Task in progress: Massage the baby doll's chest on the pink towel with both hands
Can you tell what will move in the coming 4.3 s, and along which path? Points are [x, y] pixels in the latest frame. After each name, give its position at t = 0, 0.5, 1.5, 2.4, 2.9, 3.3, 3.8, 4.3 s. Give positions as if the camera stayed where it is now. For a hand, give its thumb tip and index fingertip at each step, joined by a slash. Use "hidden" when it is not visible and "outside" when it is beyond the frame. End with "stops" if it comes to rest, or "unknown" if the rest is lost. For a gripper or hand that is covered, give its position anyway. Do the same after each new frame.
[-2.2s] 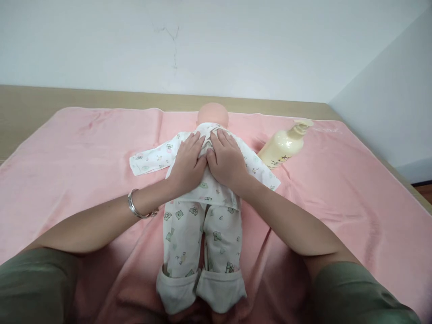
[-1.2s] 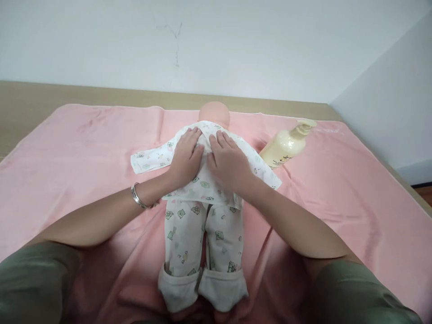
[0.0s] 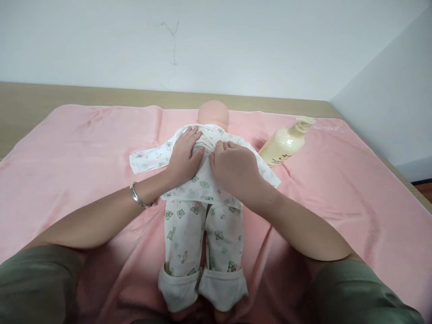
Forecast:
left hand: [200, 147]/[203, 131] [200, 147]/[203, 132] [207, 152]/[209, 137] [206, 147]/[208, 136] [207, 150]/[211, 138] [204, 144]/[204, 128] stops
right hand: [214, 153]/[218, 155] [214, 141]/[220, 129] [214, 144]/[217, 136] [214, 148]/[219, 147] [215, 141]/[221, 129] [210, 149]/[211, 132] [215, 142]/[209, 125] [210, 146]/[203, 128]

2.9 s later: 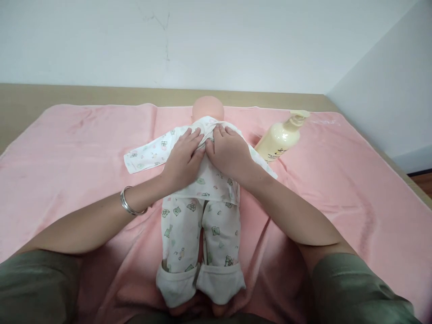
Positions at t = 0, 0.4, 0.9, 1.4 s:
left hand: [202, 147]/[206, 134] [199, 141]/[199, 125] stops
right hand: [210, 137]/[216, 126] [205, 145]/[206, 129] [210, 138]/[203, 121] [205, 142]/[197, 125]

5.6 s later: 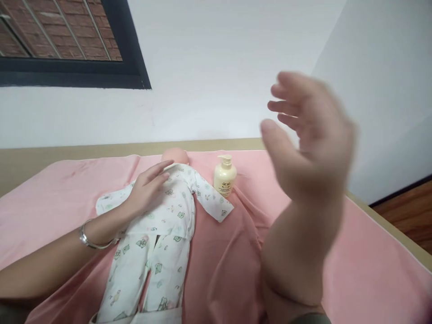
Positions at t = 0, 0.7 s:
left hand: [170, 172]/[173, 163] [195, 144]/[211, 143]
right hand: [266, 135]/[270, 97] [202, 148]/[207, 142]

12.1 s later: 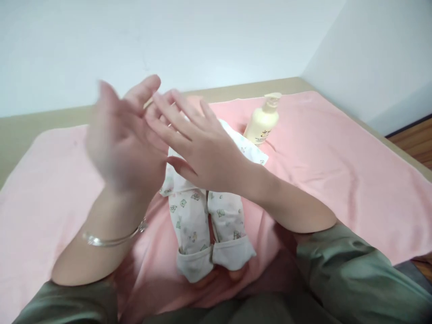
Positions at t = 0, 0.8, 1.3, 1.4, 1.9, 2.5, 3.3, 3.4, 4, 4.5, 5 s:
baby doll in white patterned pajamas: [201, 193] [201, 179] stops
left hand: [118, 92]/[165, 89] [190, 134]/[192, 124] [182, 132]/[187, 125] [179, 130]/[186, 125] [184, 133]/[188, 124] [182, 133]/[189, 124] [194, 139]/[194, 125] [194, 139]/[195, 124] [191, 138]/[187, 123] [194, 135]/[191, 124] [189, 134]/[186, 122]
right hand: [172, 151]/[145, 117] [196, 139]/[196, 123] [197, 135]/[197, 121] [192, 147]/[189, 129] [195, 142]/[195, 126] [191, 145]/[181, 134] [201, 129]/[204, 118] [202, 131]/[205, 119] [200, 133]/[206, 120] [199, 131]/[205, 118] [198, 133]/[202, 118]

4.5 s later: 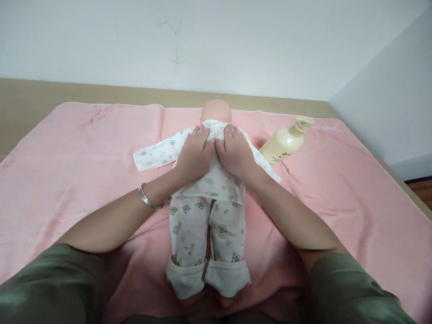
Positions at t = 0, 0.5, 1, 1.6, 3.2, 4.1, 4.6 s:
left hand: [211, 141]/[210, 128] [206, 138]/[205, 125] [207, 142]/[208, 126] [206, 140]/[204, 126] [206, 139]/[209, 127] [205, 138]/[208, 125] [200, 141]/[206, 127]
right hand: [217, 138]/[225, 126] [215, 139]/[222, 124] [215, 143]/[221, 129] [218, 141]/[226, 131] [214, 144]/[217, 131] [215, 147]/[219, 137] [220, 140]/[214, 125]

